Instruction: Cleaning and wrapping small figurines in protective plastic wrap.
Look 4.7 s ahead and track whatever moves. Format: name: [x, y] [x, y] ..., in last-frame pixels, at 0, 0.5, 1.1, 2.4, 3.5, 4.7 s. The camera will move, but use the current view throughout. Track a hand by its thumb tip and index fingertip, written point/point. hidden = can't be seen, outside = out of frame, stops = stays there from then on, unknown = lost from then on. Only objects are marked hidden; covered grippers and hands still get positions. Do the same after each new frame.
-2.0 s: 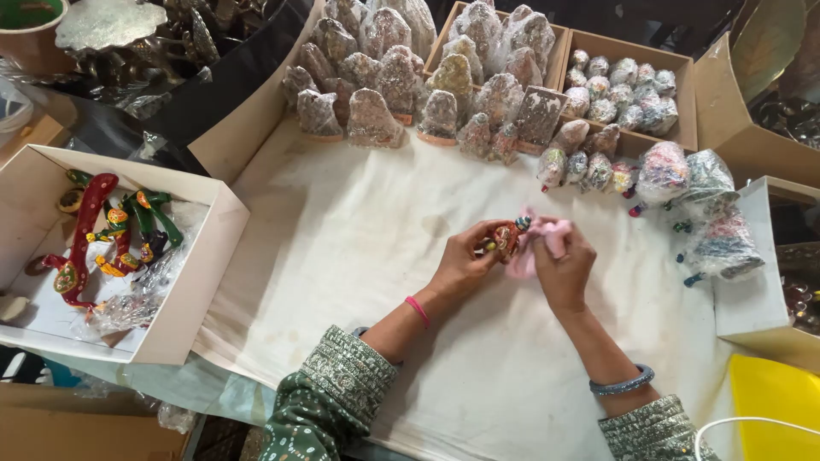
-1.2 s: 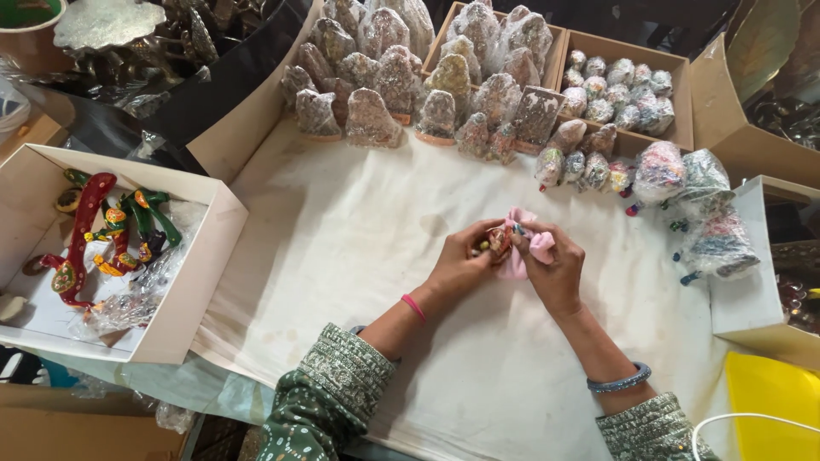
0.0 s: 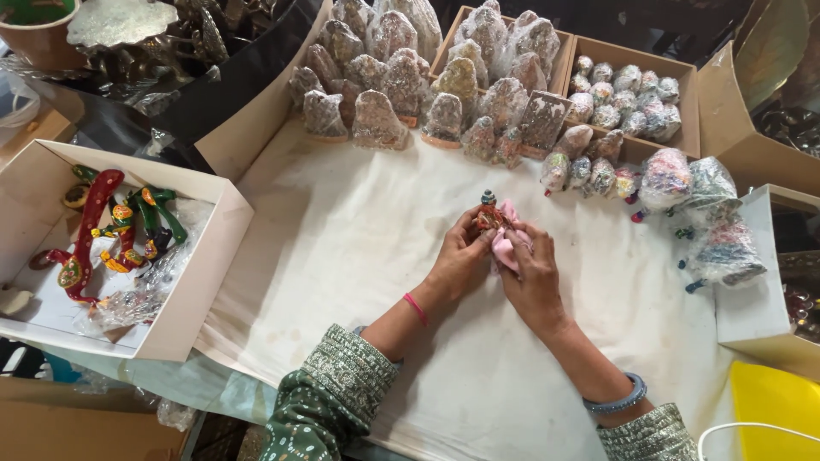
small red painted figurine with striped hat: [488, 218] [479, 208] [490, 216] [507, 227] [494, 223] [507, 225]
pink cloth: [509, 241] [501, 257] [522, 235] [534, 243] [509, 241] [534, 240]
left hand: [492, 231]/[492, 205] [481, 221]/[483, 200] [475, 218]/[483, 202] [504, 240]/[507, 218] [495, 240]/[494, 218] [491, 232]/[504, 221]
right hand: [504, 261]/[506, 229] [498, 269]/[493, 245] [521, 250]/[525, 230] [518, 243]/[524, 240] [514, 257]/[508, 224] [522, 242]/[526, 232]

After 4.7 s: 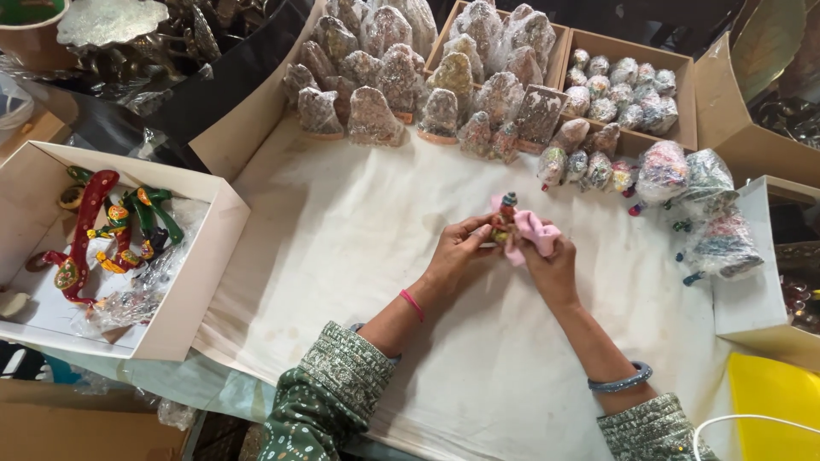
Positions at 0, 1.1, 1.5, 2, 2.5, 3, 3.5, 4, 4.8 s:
small red painted figurine with striped hat: [504, 220] [488, 218] [477, 209] [477, 210] [482, 213] [499, 225] [499, 222] [504, 230] [504, 241]
pink cloth: [530, 234] [501, 246] [518, 236] [512, 238] [504, 244] [527, 239] [528, 238] [554, 226] [544, 221]
left hand: [487, 227]/[500, 215] [491, 235]/[485, 206] [476, 219]/[471, 194] [477, 219]/[473, 193] [484, 224]/[479, 196] [494, 240]/[502, 211] [505, 244]/[503, 206] [483, 243]/[506, 218] [487, 246]/[504, 221]
right hand: [519, 237]/[522, 226] [505, 261]/[490, 229] [521, 250]/[515, 233] [518, 246]/[512, 235] [510, 261]/[495, 232] [520, 243]/[521, 219] [525, 239]/[529, 225] [546, 224]/[553, 243] [546, 232]/[549, 216]

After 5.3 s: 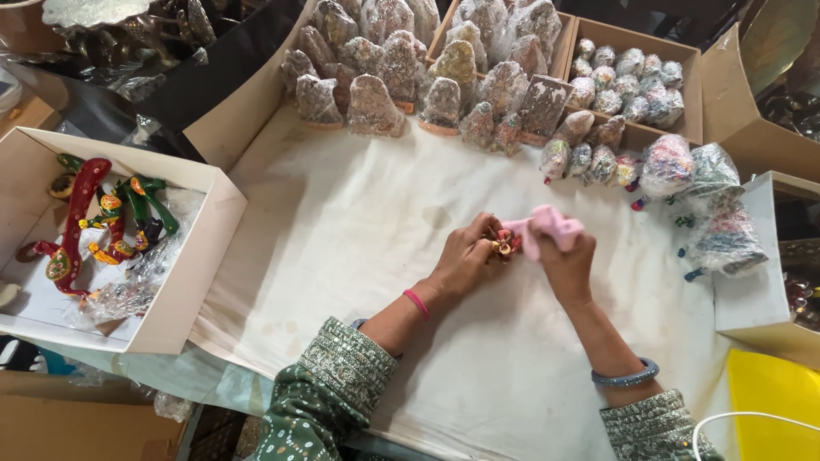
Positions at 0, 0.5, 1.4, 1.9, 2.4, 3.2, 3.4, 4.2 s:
small red painted figurine with striped hat: [506, 242] [501, 241] [513, 213] [509, 214] [490, 205] [509, 216] [508, 226] [497, 217]
pink cloth: [547, 228] [546, 231] [538, 234] [546, 231] [508, 238] [538, 231] [532, 241] [519, 230]
left hand: [486, 240]/[499, 232] [484, 227]/[500, 232] [498, 225]/[512, 210] [497, 224]/[499, 216] [491, 228]/[477, 209] [493, 235]/[504, 201] [495, 237]/[512, 205] [483, 212]/[501, 213]
right hand: [540, 230]/[538, 230] [530, 226]/[534, 224] [530, 233]/[532, 218] [538, 233]/[542, 224] [505, 250]/[505, 214] [529, 231]/[533, 210] [518, 240]/[523, 227] [514, 236]/[515, 209]

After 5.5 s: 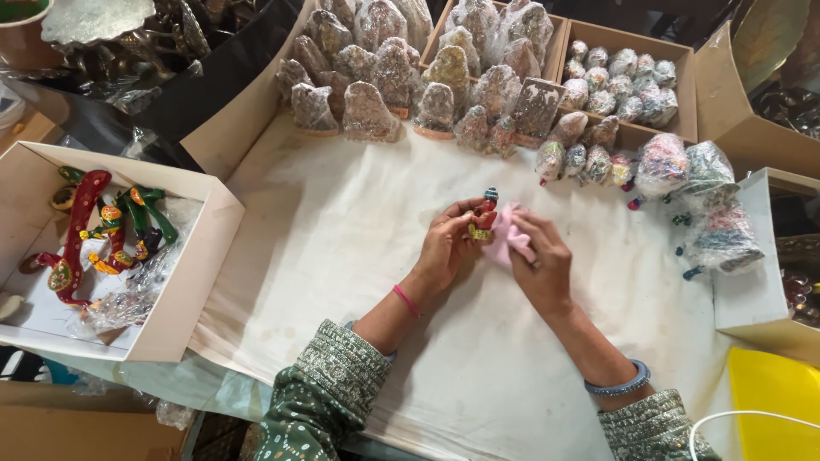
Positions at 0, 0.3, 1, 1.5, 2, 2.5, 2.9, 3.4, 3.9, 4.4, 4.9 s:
small red painted figurine with striped hat: [484, 216] [492, 214] [491, 216] [487, 230] [499, 220] [506, 227] [493, 229] [485, 224] [477, 214] [486, 212] [482, 222]
pink cloth: [507, 236] [509, 233] [507, 238] [518, 234] [509, 240] [510, 255] [517, 245] [516, 240] [498, 249] stops
left hand: [467, 214]/[484, 199] [478, 215]/[490, 199] [478, 213]/[491, 205] [474, 213]/[492, 210] [487, 220]/[500, 211] [491, 227]/[507, 217] [479, 215]/[498, 207] [470, 206]/[489, 203] [465, 201]/[480, 202] [474, 205]/[489, 202] [469, 202]/[488, 201]
right hand: [514, 240]/[514, 215] [505, 245]/[498, 215] [506, 252]/[490, 233] [521, 240]/[516, 216] [514, 249]/[498, 227] [519, 246]/[510, 233] [519, 240]/[516, 221] [529, 236]/[530, 217] [496, 253]/[488, 237] [500, 253]/[487, 230] [502, 248]/[498, 230]

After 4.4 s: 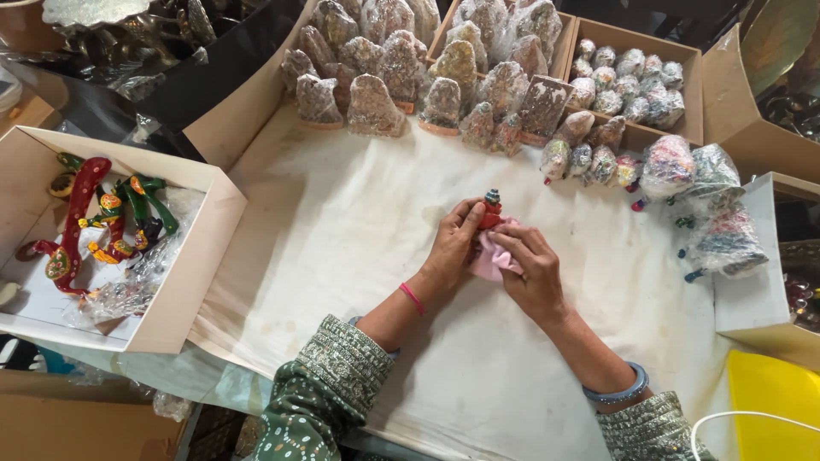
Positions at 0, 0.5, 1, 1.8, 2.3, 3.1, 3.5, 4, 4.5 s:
small red painted figurine with striped hat: [489, 214] [486, 224] [483, 220] [500, 229] [499, 234] [486, 228] [483, 227] [475, 224] [486, 235]
pink cloth: [495, 255] [500, 254] [499, 251] [512, 253] [510, 258] [503, 265] stops
left hand: [478, 206]/[493, 203] [473, 203]/[492, 203] [481, 210]/[486, 205] [490, 216]/[499, 222] [490, 219]/[496, 221] [479, 212]/[487, 215] [469, 202]/[493, 216] [458, 199]/[478, 217] [482, 210]/[490, 218]
right hand: [504, 255]/[491, 232] [506, 250]/[502, 232] [505, 251]/[500, 235] [511, 242]/[525, 235] [507, 244]/[513, 236] [504, 253]/[510, 244] [488, 253]/[499, 227] [506, 254]/[505, 231] [505, 256]/[497, 233]

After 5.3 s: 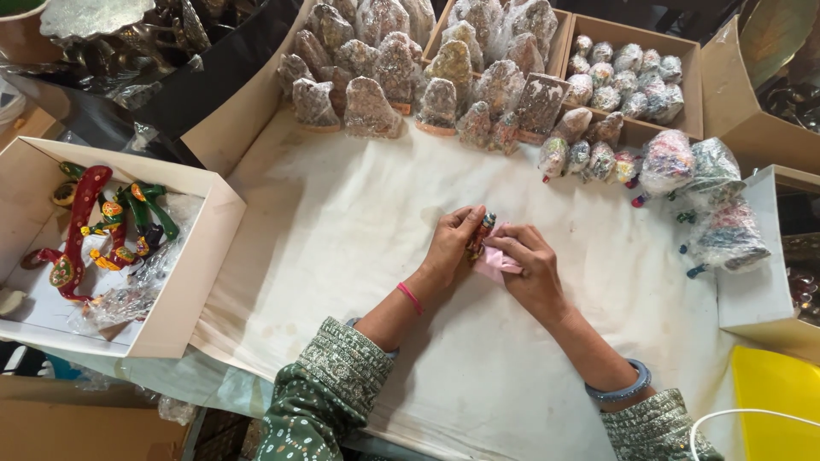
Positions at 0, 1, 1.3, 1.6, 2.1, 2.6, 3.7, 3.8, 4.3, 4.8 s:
small red painted figurine with striped hat: [480, 236] [473, 227] [466, 214] [486, 217] [474, 208] [478, 208] [481, 219] [477, 215] [493, 213] [487, 226]
pink cloth: [496, 261] [510, 241] [486, 252] [498, 245] [486, 239] [484, 255] [498, 256] [491, 257] [509, 246] [507, 243]
left hand: [481, 208]/[486, 227] [462, 199]/[474, 216] [453, 195]/[464, 203] [474, 204]/[483, 204] [461, 202]/[467, 196] [470, 205]/[477, 198] [472, 208]/[488, 200] [469, 204]/[485, 198] [494, 234]/[501, 199] [493, 241]/[491, 185]
right hand: [502, 258]/[489, 239] [515, 236]/[526, 228] [492, 257]/[488, 239] [506, 244]/[510, 230] [493, 253]/[488, 219] [491, 262]/[487, 223] [491, 248]/[498, 236] [493, 255]/[500, 248] [518, 244]/[510, 211] [518, 247]/[508, 215]

